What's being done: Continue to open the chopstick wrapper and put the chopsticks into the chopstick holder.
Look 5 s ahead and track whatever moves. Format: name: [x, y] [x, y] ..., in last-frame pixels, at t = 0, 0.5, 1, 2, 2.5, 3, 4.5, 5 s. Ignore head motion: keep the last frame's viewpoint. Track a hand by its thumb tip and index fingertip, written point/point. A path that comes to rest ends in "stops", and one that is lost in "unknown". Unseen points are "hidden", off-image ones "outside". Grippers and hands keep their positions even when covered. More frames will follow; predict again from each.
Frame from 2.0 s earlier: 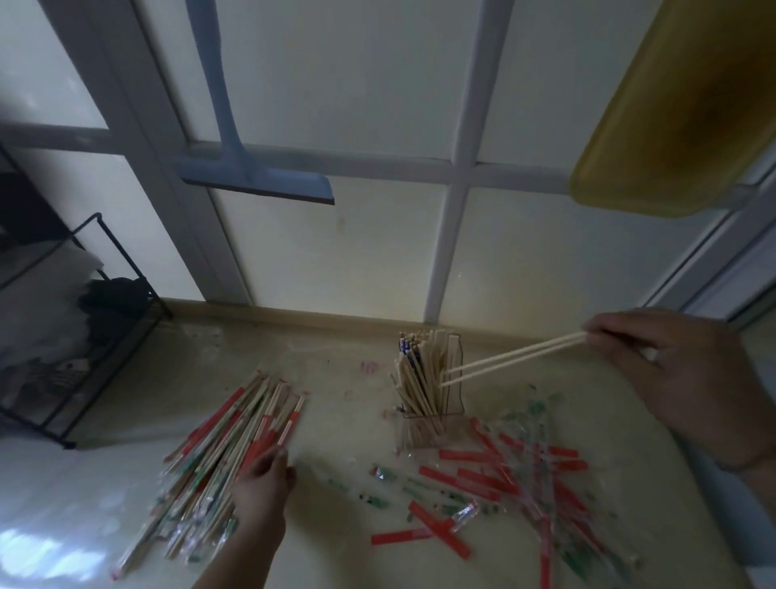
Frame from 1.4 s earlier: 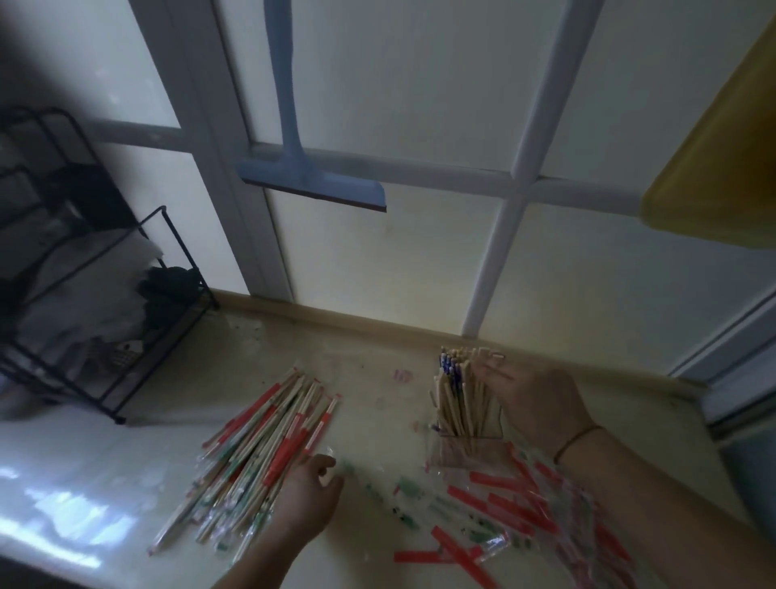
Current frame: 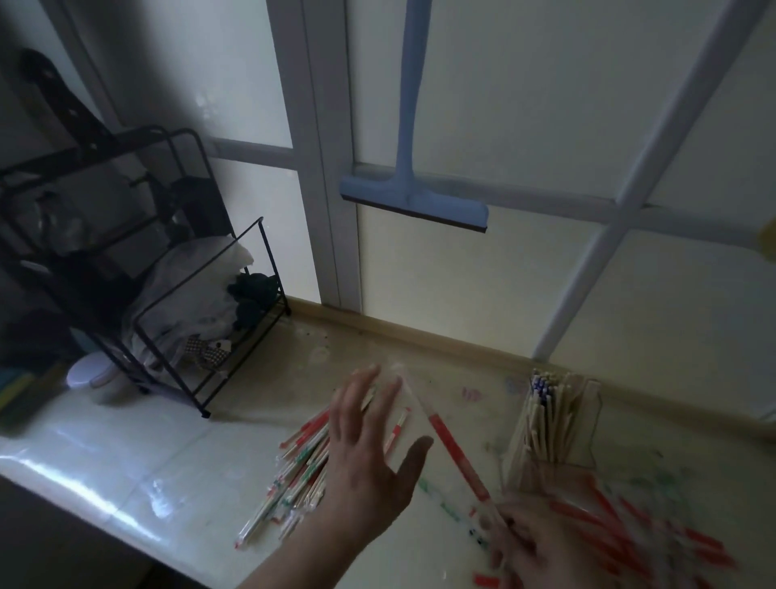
pair of wooden chopsticks: [458, 457] [498, 494] [511, 496] [438, 421] hidden hidden [604, 413] hidden
red and clear chopstick wrapper: [458, 457] [483, 488] [496, 500] [511, 530] [545, 578] stops
left hand: [428, 435]/[403, 379] [467, 405]/[489, 412] [492, 430]/[514, 442] [376, 344]/[394, 351] unknown

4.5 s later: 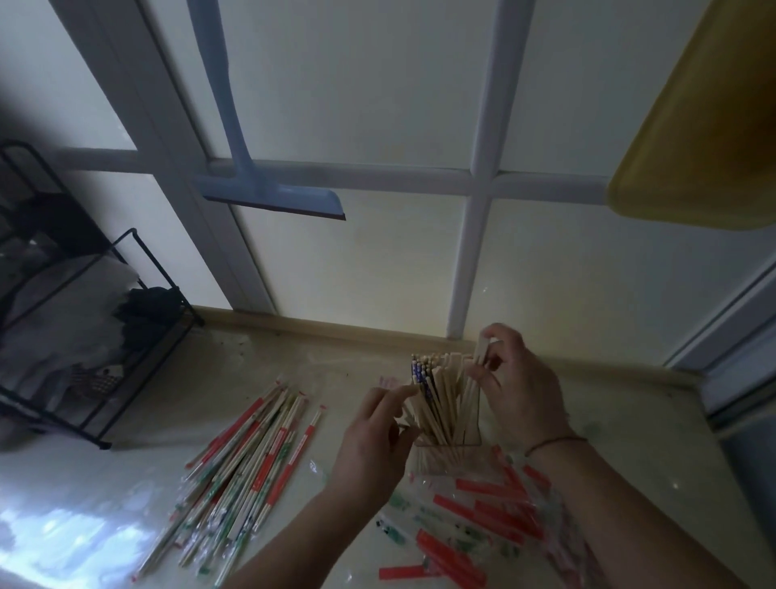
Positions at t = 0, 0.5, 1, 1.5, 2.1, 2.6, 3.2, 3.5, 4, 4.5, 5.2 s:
pair of wooden chopsticks: [290, 468] [290, 468] [292, 464] [278, 476] [343, 460] [357, 471] [342, 456] [357, 468] [374, 463] [411, 461] [473, 397]
red and clear chopstick wrapper: [290, 468] [290, 468] [291, 464] [276, 476] [339, 462] [354, 477] [336, 459] [351, 471] [366, 465] [374, 452] [371, 494]
left hand: [420, 431]/[421, 386] [414, 443]/[392, 416] [277, 483]/[272, 485] [254, 495]/[252, 495] [281, 403]/[288, 388] [311, 416]/[319, 416] [286, 400]/[298, 407] [309, 416]/[321, 426] [329, 413]/[333, 424] [323, 422]/[335, 423] [334, 466]/[326, 462]
right hand: [465, 366]/[481, 332] [481, 398]/[490, 363] [364, 473]/[358, 457] [341, 500]/[333, 471] [372, 513]/[360, 545] [388, 534]/[379, 567] [386, 526]/[380, 517] [388, 526]/[386, 516] [397, 500]/[396, 497] [442, 487]/[450, 473] [486, 363]/[486, 363]

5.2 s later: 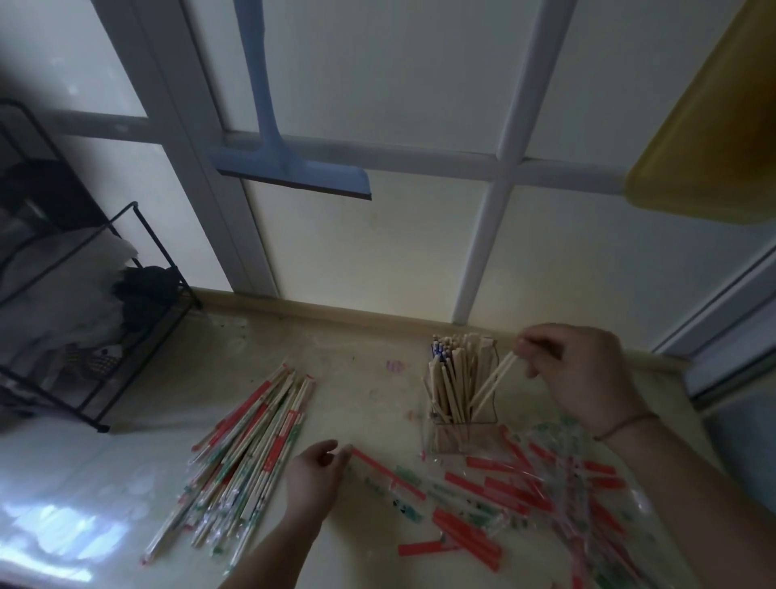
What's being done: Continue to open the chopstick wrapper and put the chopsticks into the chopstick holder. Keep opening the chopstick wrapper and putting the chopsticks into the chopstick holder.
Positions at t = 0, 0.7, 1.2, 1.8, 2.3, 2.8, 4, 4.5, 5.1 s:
pair of wooden chopsticks: [497, 375] [474, 380] hidden hidden hidden hidden hidden hidden hidden
pair of wooden chopsticks: hidden hidden [277, 453] [333, 448] [349, 468] [367, 469] [561, 425] [463, 411] [540, 355]
clear green-print wrapper: hidden hidden [307, 450] [391, 448] [401, 463] [416, 487] [378, 510] stops
left hand: [349, 446]/[338, 443] [281, 500]/[275, 484] [270, 472]/[272, 469] [303, 399]/[321, 406] [324, 392]/[336, 393] [359, 422]/[371, 431] [419, 493]/[410, 456] [466, 394]/[501, 410] [494, 373]/[488, 351]
right hand: [515, 342]/[514, 342] [486, 343]/[489, 336] [367, 427]/[362, 417] [344, 528]/[340, 547] [360, 552]/[353, 575] [375, 541]/[367, 553] [691, 406]/[652, 406] [570, 421]/[548, 419] [560, 312]/[560, 296]

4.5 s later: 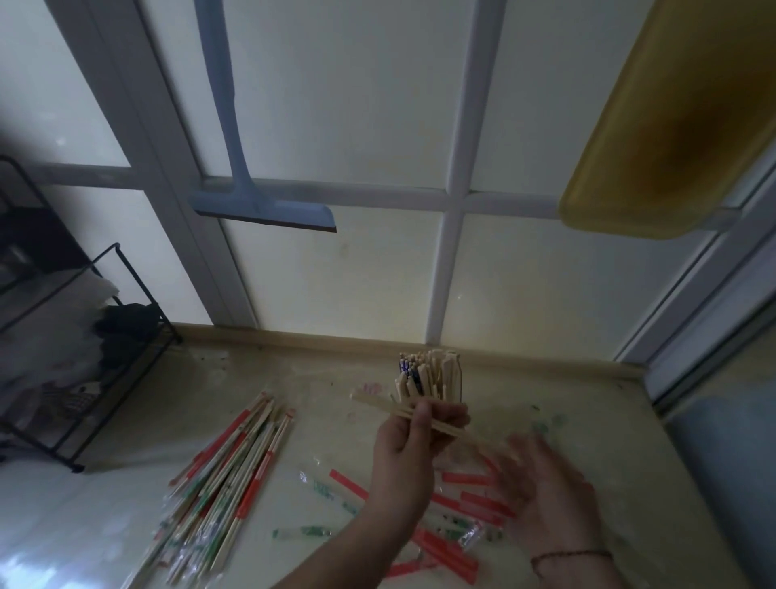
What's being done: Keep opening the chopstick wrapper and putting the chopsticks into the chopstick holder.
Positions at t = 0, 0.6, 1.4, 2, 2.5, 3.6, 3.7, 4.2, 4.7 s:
pair of wooden chopsticks: [424, 420] [484, 361] hidden hidden hidden hidden hidden hidden hidden
pair of wooden chopsticks: [256, 486] [256, 486] [253, 473] [252, 463] [302, 416] [344, 403] [360, 404] [374, 420] [372, 419]
red and clear chopstick wrapper: [256, 486] [256, 486] [253, 473] [251, 463] [300, 415] [342, 403] [356, 404] [364, 422] [370, 419]
left hand: [425, 403]/[456, 415] [450, 383]/[446, 363] [313, 448]/[291, 428] [239, 466]/[241, 465] [311, 424]/[317, 418] [294, 375]/[301, 376] [310, 396]/[308, 399] [317, 428]/[324, 428] [343, 412]/[346, 421]
right hand: [520, 421]/[505, 423] [499, 322]/[497, 308] [441, 380]/[455, 339] [302, 438]/[301, 403] [320, 492]/[310, 493] [401, 428]/[399, 441] [417, 399]/[420, 419] [422, 401]/[407, 426] [422, 410]/[408, 439]

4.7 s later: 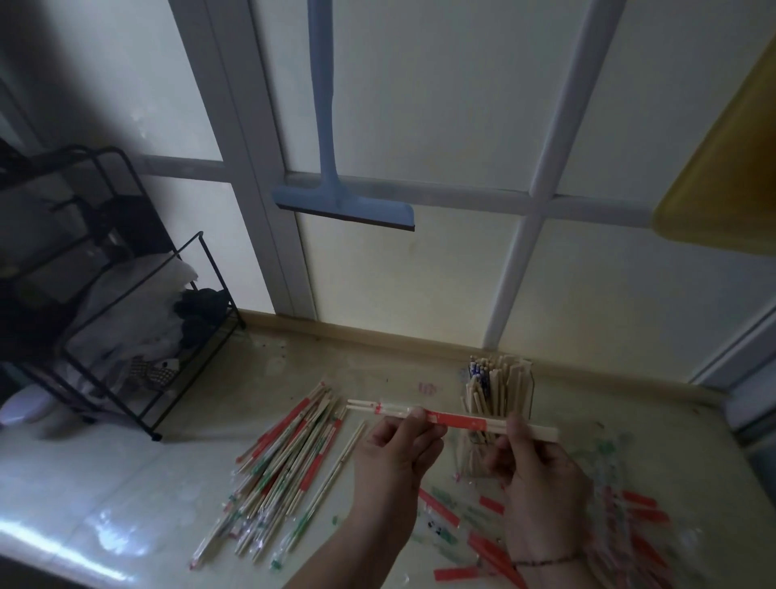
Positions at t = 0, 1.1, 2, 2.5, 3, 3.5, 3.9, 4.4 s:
pair of wooden chopsticks: [453, 420] [350, 419] [406, 426] [551, 422] [542, 385] [523, 398] hidden hidden
red and clear chopstick wrapper: [453, 420] [506, 435] [563, 568] [560, 554] [560, 554] [560, 554] hidden hidden
pair of wooden chopsticks: [320, 492] [320, 492] [320, 492] [320, 492] [320, 492] [320, 492] [320, 492] [353, 445]
clear green-print wrapper: [320, 492] [320, 492] [320, 492] [320, 492] [320, 492] [320, 492] [320, 492] [354, 446]
left hand: [422, 410]/[425, 419] [290, 394]/[314, 398] [338, 398]/[361, 399] [456, 413]/[481, 415] [464, 428]/[473, 429] [461, 421]/[456, 425] [325, 523]/[317, 505] [344, 458]/[349, 468]
right hand: [506, 417]/[490, 444] [671, 504]/[599, 489] [584, 529]/[594, 531] [617, 433]/[582, 419] [543, 366]/[567, 329] [525, 391]/[531, 360] [458, 405]/[461, 370] [422, 434]/[421, 410]

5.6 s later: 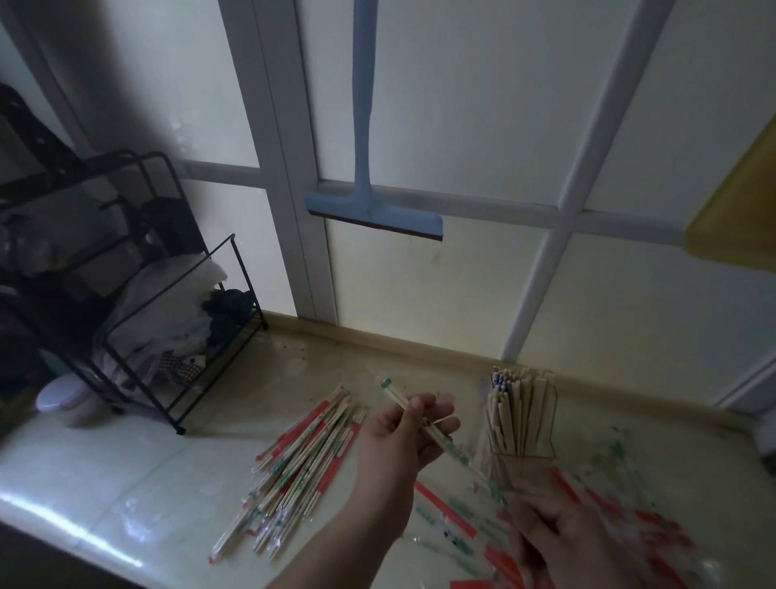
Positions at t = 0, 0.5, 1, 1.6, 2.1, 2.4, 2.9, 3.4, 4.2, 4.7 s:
pair of wooden chopsticks: [444, 442] [448, 451] [417, 439] [411, 428] [431, 415] [545, 403] [566, 392] [547, 409] hidden hidden
clear green-print wrapper: [446, 444] [467, 472] [464, 482] [493, 496] [502, 520] [502, 520] [502, 520] [502, 520] hidden hidden
red-wrapped chopsticks: [336, 464] [336, 464] [336, 464] [336, 464] [336, 464] [336, 464] [336, 464] [336, 464] [338, 460] [353, 461]
left hand: [417, 399]/[439, 401] [453, 436]/[473, 446] [373, 386]/[397, 390] [342, 375]/[361, 382] [359, 355]/[378, 359] [485, 318]/[497, 307] [574, 341]/[589, 339] [540, 391]/[540, 385] [325, 478]/[315, 475] [336, 464]/[338, 461]
right hand: [504, 507]/[497, 533] [497, 509]/[492, 537] [507, 522]/[493, 536] [584, 579]/[572, 582] [593, 572]/[584, 575] [604, 444]/[597, 414] [555, 380]/[551, 387] [549, 411]/[539, 388] [460, 444]/[451, 438] [435, 452]/[425, 442]

